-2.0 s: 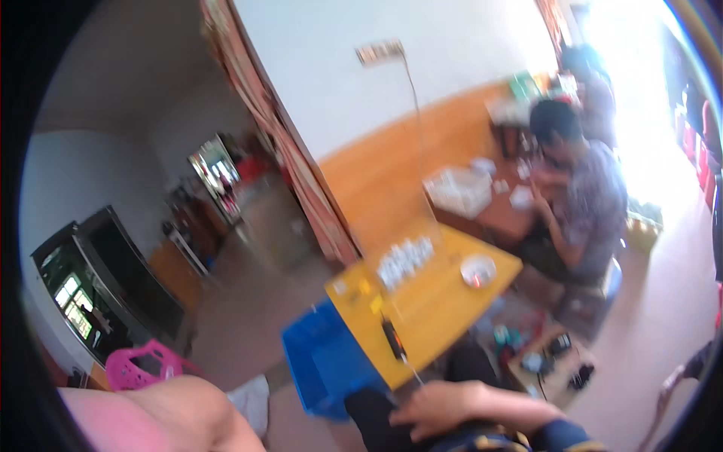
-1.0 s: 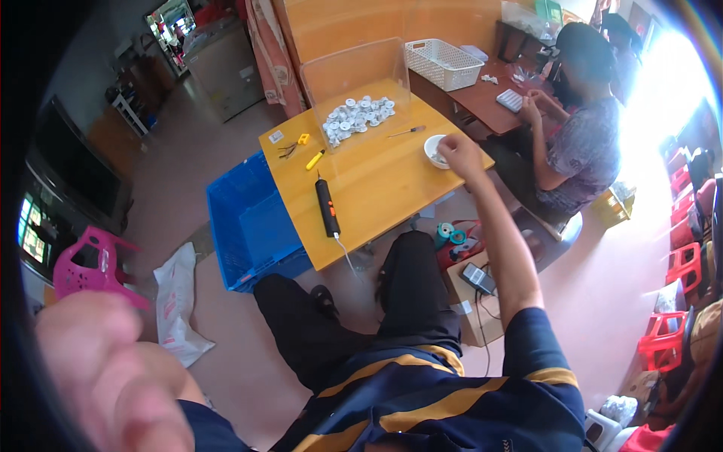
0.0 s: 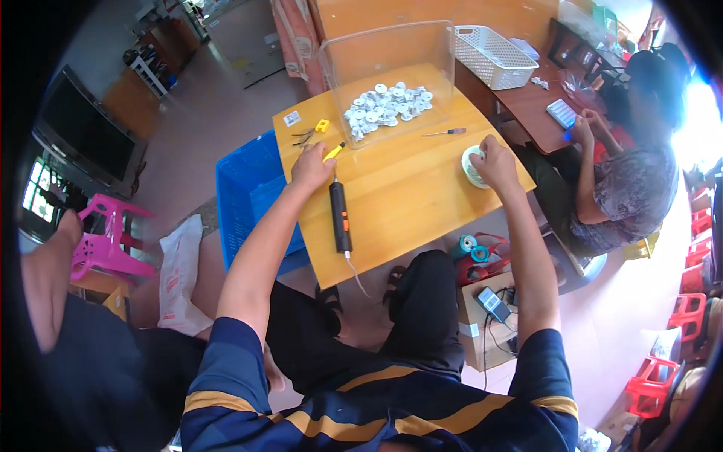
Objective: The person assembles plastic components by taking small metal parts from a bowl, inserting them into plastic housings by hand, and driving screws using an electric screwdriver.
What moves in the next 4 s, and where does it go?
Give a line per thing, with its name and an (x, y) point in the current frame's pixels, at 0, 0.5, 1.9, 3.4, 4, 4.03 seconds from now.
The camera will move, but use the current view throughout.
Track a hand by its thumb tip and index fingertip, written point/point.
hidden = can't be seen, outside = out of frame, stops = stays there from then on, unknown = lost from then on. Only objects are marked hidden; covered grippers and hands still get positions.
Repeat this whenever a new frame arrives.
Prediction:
yellow-handled screwdriver: (333, 153) (312, 150) (351, 287) hidden hidden hidden
round white plastic housing: hidden hidden (408, 232) (398, 243) stops
left hand: (332, 161)/(324, 148) (306, 157)/(303, 155) (369, 264)/(369, 253) (371, 255)/(373, 248) (375, 246)/(388, 241) (373, 245)/(386, 239)
right hand: (473, 156)/(484, 150) (444, 191)/(436, 208) (420, 219)/(403, 218) (396, 251)/(389, 236) stops

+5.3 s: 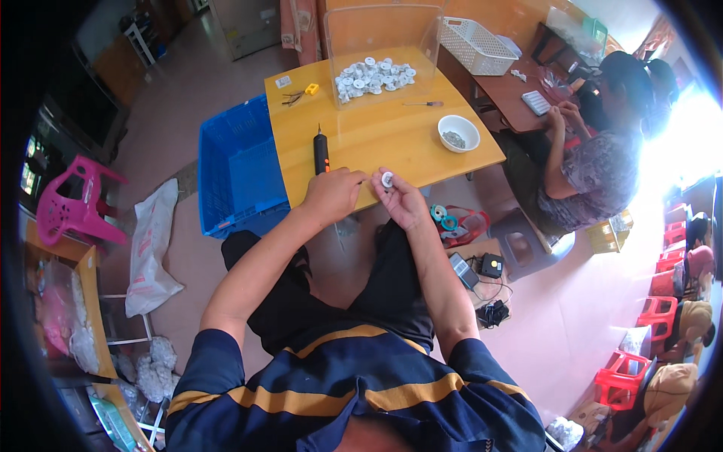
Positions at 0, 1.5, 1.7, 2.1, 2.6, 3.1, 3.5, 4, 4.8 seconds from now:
round white plastic housing: (387, 180) hidden (374, 159) (376, 159) (376, 159) (376, 159) (370, 164) (364, 165) (362, 171)
left hand: (359, 185)/(366, 177) (354, 177)/(362, 162) (355, 178)/(362, 162) (356, 175)/(366, 160) (356, 176)/(366, 161) (354, 172)/(364, 159) (352, 169)/(359, 165) (342, 161)/(343, 162) (336, 159)/(343, 158)

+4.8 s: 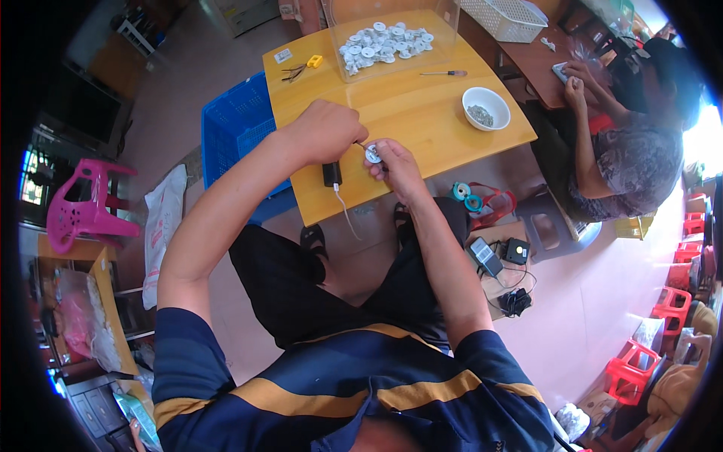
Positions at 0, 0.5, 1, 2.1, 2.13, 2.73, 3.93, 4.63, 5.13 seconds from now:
yellow-handled screwdriver: (360, 145) hidden hidden hidden hidden hidden (366, 122) stops
round white plastic housing: (374, 154) (370, 155) (370, 157) (373, 153) (374, 153) (379, 153) (390, 130) (391, 142) (395, 138)
left hand: (342, 143)/(351, 142) (346, 145)/(355, 147) (344, 145)/(352, 146) (345, 156)/(356, 149) (346, 156)/(357, 149) (346, 154)/(359, 148) (378, 108)/(384, 99) unknown
right hand: (380, 141)/(367, 148) (377, 142)/(365, 149) (375, 143)/(364, 152) (379, 144)/(367, 150) (380, 144)/(367, 150) (386, 142)/(372, 151) (387, 124)/(385, 122) (387, 137)/(382, 132) (407, 131)/(389, 127)

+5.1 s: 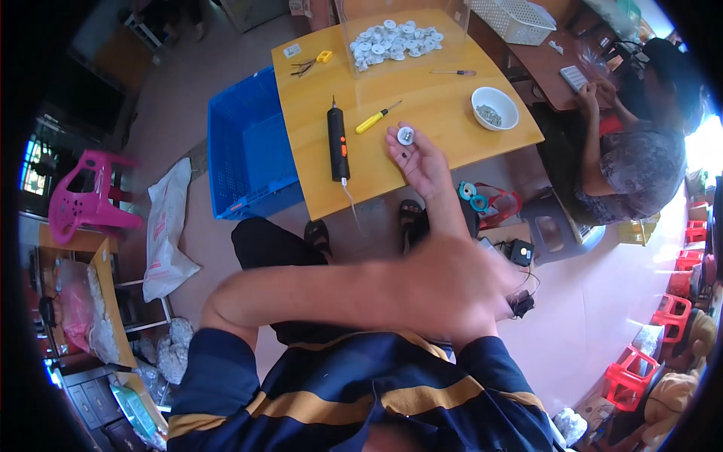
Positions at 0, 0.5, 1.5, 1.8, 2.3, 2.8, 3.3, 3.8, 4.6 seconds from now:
round white plastic housing: (406, 136) (402, 136) (393, 138) (393, 137) (393, 137) (390, 135) (394, 142) stops
left hand: (495, 309)/(494, 300) (393, 160)/(395, 150) (378, 134)/(384, 137) (378, 134)/(383, 137) (384, 140)/(385, 134) (383, 138)/(381, 135) (386, 143)/(383, 144) (377, 142)/(375, 139) (383, 144)/(378, 137)
right hand: (418, 129)/(400, 124) (416, 132)/(398, 125) (404, 138)/(394, 128) (404, 138)/(395, 126) (400, 143)/(394, 128) (396, 142)/(392, 127) (400, 149)/(398, 133) (392, 145)/(389, 130) (394, 148)/(389, 134)

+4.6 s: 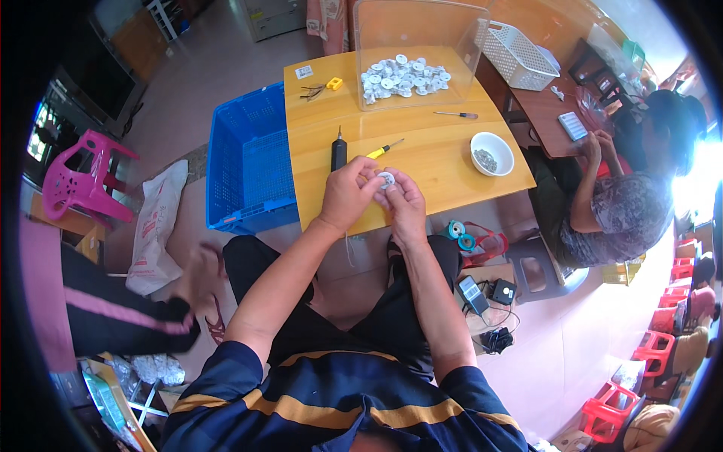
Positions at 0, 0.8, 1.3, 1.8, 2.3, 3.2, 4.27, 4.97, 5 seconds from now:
round white plastic housing: (386, 180) (382, 185) (391, 184) (394, 186) (396, 184) (520, 148) hidden (555, 124) (555, 124)
left hand: (380, 179)/(376, 172) (377, 183)/(373, 184) (388, 178)/(385, 180) (392, 180)/(386, 182) (384, 177)/(386, 176) (240, 241)/(241, 234) (257, 246)/(258, 238) (246, 255)/(246, 246) (247, 254)/(247, 246)
right hand: (390, 184)/(386, 169) (383, 189)/(377, 176) (393, 189)/(387, 174) (395, 189)/(387, 175) (398, 186)/(390, 174) (517, 147)/(520, 137) (536, 117)/(543, 114) unknown

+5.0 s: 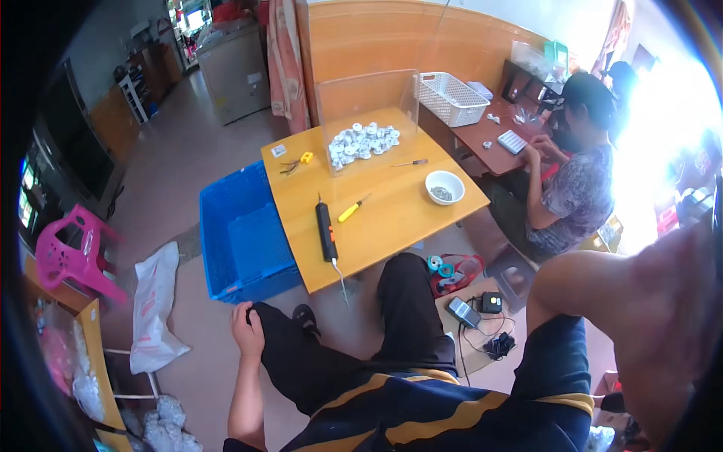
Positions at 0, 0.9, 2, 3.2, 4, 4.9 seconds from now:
black electric screwdriver: (327, 231) (327, 231) (327, 231) (327, 231) (311, 222) (305, 219)
right hand: (646, 220)/(641, 208) (653, 288)/(661, 283) (633, 266)/(648, 251) (461, 171)/(463, 153) (386, 164)/(390, 150) (384, 136)/(387, 132)

